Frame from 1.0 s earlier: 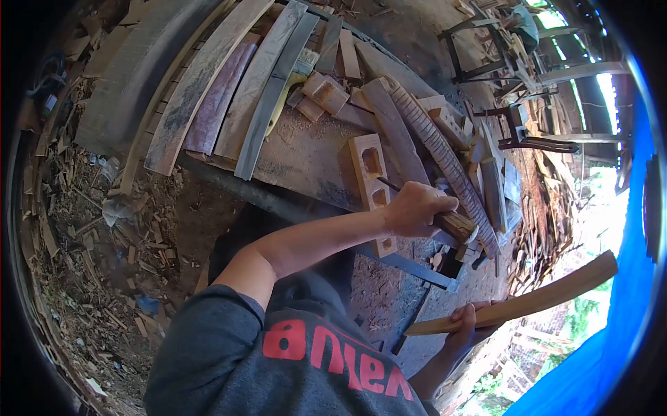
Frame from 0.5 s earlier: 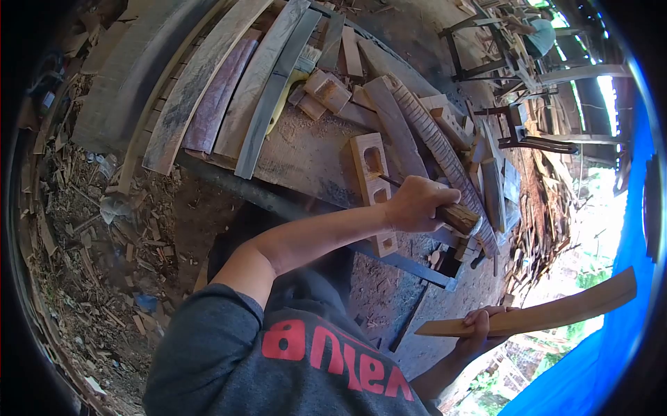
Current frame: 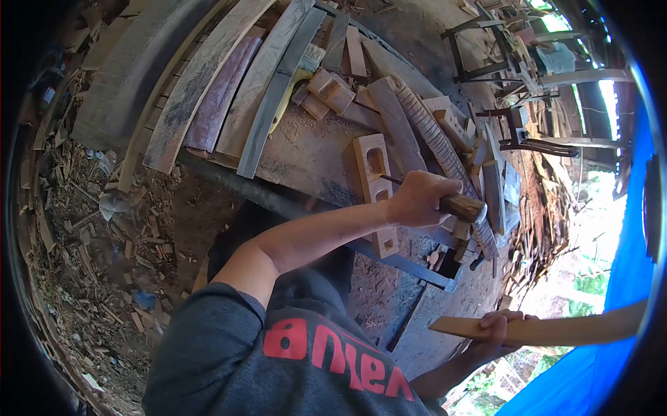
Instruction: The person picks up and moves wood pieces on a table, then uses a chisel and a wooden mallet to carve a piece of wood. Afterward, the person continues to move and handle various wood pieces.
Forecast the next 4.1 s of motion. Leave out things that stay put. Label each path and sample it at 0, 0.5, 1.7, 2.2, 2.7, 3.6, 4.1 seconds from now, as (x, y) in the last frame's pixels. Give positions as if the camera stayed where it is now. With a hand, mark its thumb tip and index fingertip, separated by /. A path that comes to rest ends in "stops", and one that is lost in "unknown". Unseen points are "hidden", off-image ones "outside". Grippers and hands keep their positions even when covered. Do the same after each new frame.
wooden-handled chisel: (446, 202) (444, 201) (448, 195) (447, 200) (443, 208) (430, 228) (407, 238)
long curved wooden stick (mallet): (547, 332) (501, 293) (496, 253) (539, 319) (462, 265) (500, 322) (441, 256)
left hand: (450, 211)/(449, 196) (448, 208)/(448, 193) (452, 200)/(451, 187) (450, 207)/(450, 194) (445, 217)/(448, 204) (430, 232)/(438, 225) (411, 242)/(417, 238)
right hand: (499, 318)/(527, 310) (471, 298)/(495, 291) (451, 293)/(496, 278) (490, 309)/(518, 299) (422, 295)/(452, 278) (437, 307)/(462, 300) (415, 273)/(437, 270)

